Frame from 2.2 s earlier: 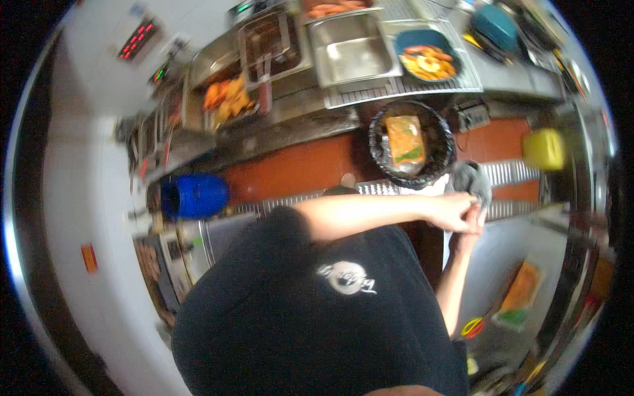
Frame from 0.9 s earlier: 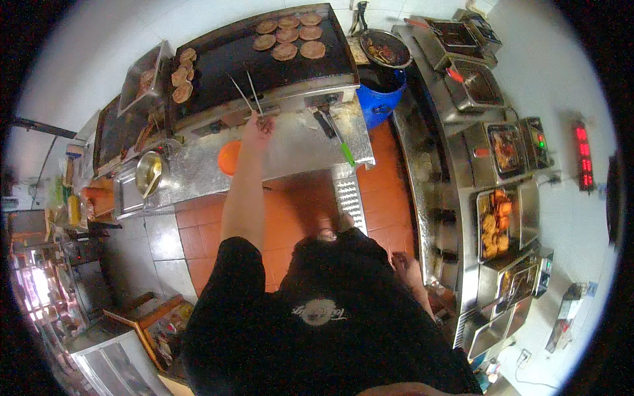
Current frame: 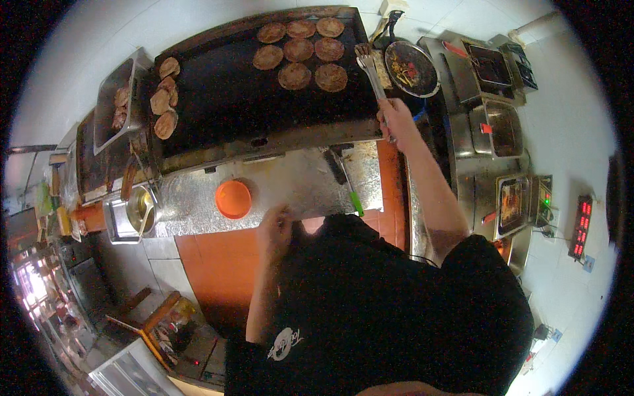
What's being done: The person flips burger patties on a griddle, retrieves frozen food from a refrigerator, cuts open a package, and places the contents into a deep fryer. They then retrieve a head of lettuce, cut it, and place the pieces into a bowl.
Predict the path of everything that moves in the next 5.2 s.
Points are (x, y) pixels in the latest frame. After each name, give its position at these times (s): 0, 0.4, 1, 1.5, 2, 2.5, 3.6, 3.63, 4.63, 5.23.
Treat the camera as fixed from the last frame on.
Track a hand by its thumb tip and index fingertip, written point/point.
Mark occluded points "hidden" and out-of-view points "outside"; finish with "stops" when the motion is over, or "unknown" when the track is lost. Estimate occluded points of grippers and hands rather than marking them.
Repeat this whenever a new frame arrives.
metal tongs: (374, 81) (342, 70) (324, 67) (315, 61) (323, 76) (117, 100) (304, 37) (299, 36) (223, 67) (132, 66)
burger patty: (329, 49) (328, 47) (313, 41) (298, 48) (317, 39) (119, 87) hidden hidden hidden hidden
burger patty: (298, 49) (298, 49) (298, 49) (298, 49) (311, 43) (121, 92) hidden hidden hidden hidden
burger patty: (300, 29) (300, 29) (300, 29) (300, 29) (300, 29) (300, 29) (284, 22) (279, 23) (207, 25) (112, 101)
burger patty: (270, 33) (270, 33) (270, 33) (270, 33) (270, 33) (270, 33) (270, 33) (270, 33) (218, 27) hidden
left hand: (291, 216)/(285, 206) (241, 237)/(240, 234) (237, 230)/(238, 227) (247, 236)/(247, 229) (253, 231)/(252, 228) (244, 234)/(244, 230) (250, 237)/(250, 234) (251, 238)/(250, 234) (250, 237)/(250, 232) (242, 239)/(243, 236)
right hand: (379, 100)/(377, 106) (364, 85)/(361, 89) (361, 87)/(355, 91) (348, 77)/(348, 81) (367, 101)/(346, 102) (170, 76)/(181, 81) (329, 55)/(329, 59) (325, 54)/(326, 57) (286, 71)/(272, 79) (179, 52)/(193, 53)

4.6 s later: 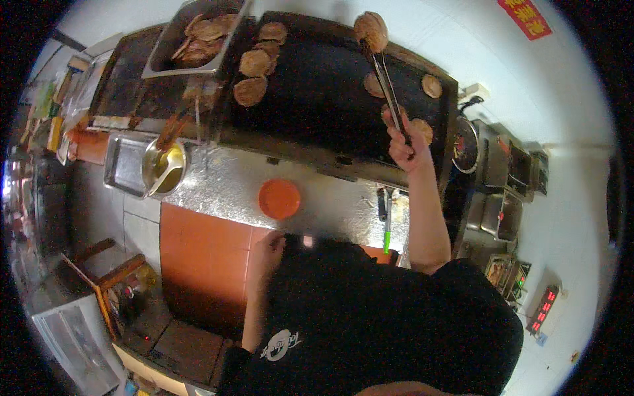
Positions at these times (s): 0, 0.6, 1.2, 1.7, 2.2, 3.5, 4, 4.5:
metal tongs: (386, 87) (300, 11) (398, 108) (424, 116) (414, 83) (437, 97) (424, 107) (428, 106)
burger patty: (372, 30) (207, 27) hidden hidden hidden hidden hidden hidden
burger patty: (373, 85) (373, 83) (372, 82) (412, 73) (397, 59) (393, 65) stops
burger patty: (431, 86) (431, 86) (431, 86) (431, 86) (431, 86) (424, 74) (411, 79) (416, 76)
left hand: (282, 241)/(281, 236) (272, 240)/(271, 236) (294, 232)/(292, 228) (300, 237)/(298, 234) (294, 239)/(292, 236) (299, 239)/(295, 236) stops
right hand: (403, 113)/(386, 111) (322, 30)/(326, 38) (409, 126)/(404, 129) (435, 141)/(423, 138) (421, 106)/(425, 97) (441, 117)/(445, 110) (432, 122)/(428, 124) (432, 124)/(437, 118)

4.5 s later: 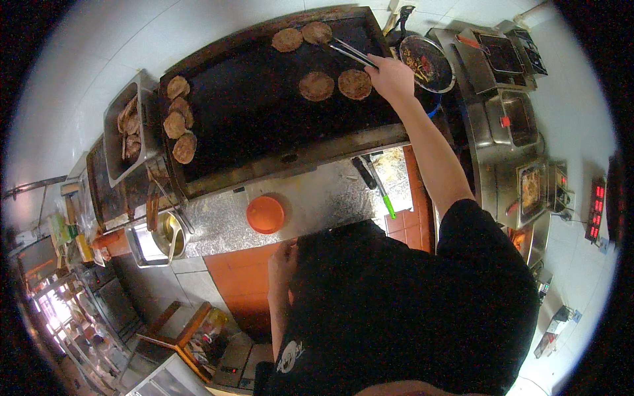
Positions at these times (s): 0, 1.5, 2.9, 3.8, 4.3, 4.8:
metal tongs: (351, 52) (373, 67) (344, 91) (333, 81) (371, 67) (355, 104)
burger patty: (355, 84) (341, 58) (333, 56) stops
burger patty: (316, 86) (316, 86) (313, 75) (299, 64) stops
right hand: (365, 68)/(370, 57) (393, 91)/(393, 80) (367, 111)/(368, 102) (352, 98)/(353, 96) (386, 84)/(389, 83) (368, 129)/(376, 112)

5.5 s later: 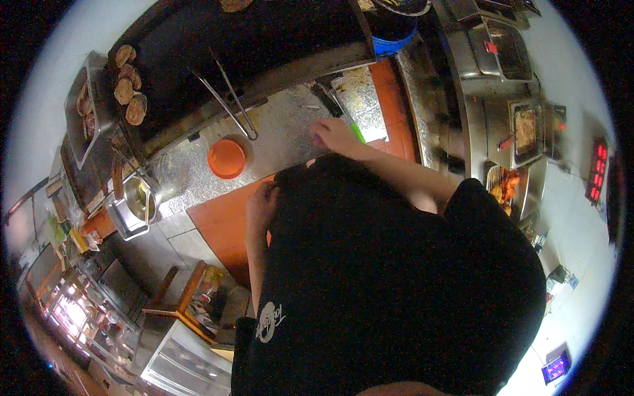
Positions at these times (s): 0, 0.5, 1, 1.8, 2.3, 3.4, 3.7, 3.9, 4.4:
left hand: (277, 188)/(275, 185) (273, 240)/(276, 239) (279, 232)/(284, 232) (262, 246)/(260, 246) (279, 239)/(285, 241) (263, 266)/(266, 262) (258, 256)/(259, 251) (257, 268)/(260, 263) (205, 288)/(208, 284)
right hand: (309, 133)/(312, 136) (337, 139)/(333, 133) (345, 171)/(358, 170) (251, 200)/(251, 190) (197, 195)/(195, 197) (180, 263)/(183, 263) (169, 270)/(172, 272) (165, 255)/(167, 256) (167, 228)/(169, 226)

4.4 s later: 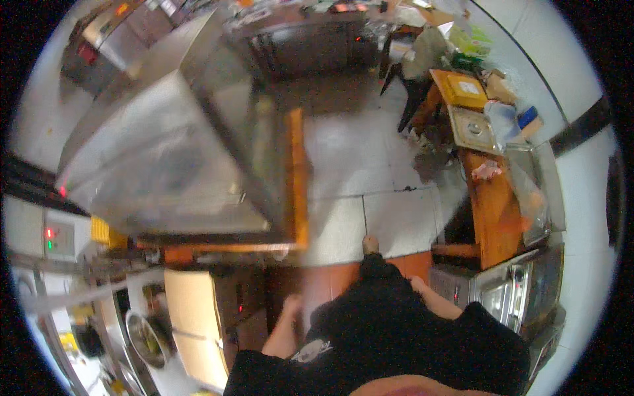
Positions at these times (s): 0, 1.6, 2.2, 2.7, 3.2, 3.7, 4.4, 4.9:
head of lettuce: hidden hidden (107, 160) (107, 160) (107, 160) (111, 162) (102, 161) (80, 184)
white foam net sleeve: hidden hidden hidden hidden (105, 159) (109, 161) (99, 161) (76, 179)
left hand: (304, 294)/(305, 295) (262, 140)/(263, 143) (213, 142)/(216, 143) (165, 141)/(165, 143) (126, 165)/(126, 169) (114, 161)/(114, 170) (107, 156)/(106, 170) (85, 184)/(89, 193)
right hand: (408, 285)/(407, 283) outside unknown

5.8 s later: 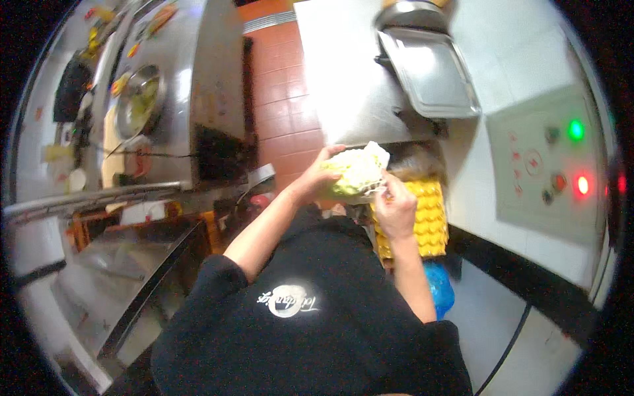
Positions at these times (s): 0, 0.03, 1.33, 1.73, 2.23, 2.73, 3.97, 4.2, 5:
head of lettuce: (354, 171) (351, 174) (197, 28) (177, 36) (181, 36) (181, 37) (183, 46) stops
white foam net sleeve: (368, 176) (365, 177) (216, 27) (201, 19) (178, 22) stops
yellow squeeze bottle: hidden hidden hidden hidden hidden (106, 19) (100, 24) (99, 30) hidden
left hand: (343, 177)/(348, 152) (337, 173)/(343, 151) (190, 38)/(203, 42) (168, 61)/(180, 50) (186, 45)/(181, 58) (180, 45)/(179, 66) (188, 49)/(183, 68) stops
right hand: (383, 192)/(385, 173) (381, 185)/(379, 169) (217, 26)/(218, 29) (201, 14)/(200, 17) (188, 14)/(188, 7) outside (94, 20)/(96, 19) (94, 24)/(94, 25) unknown

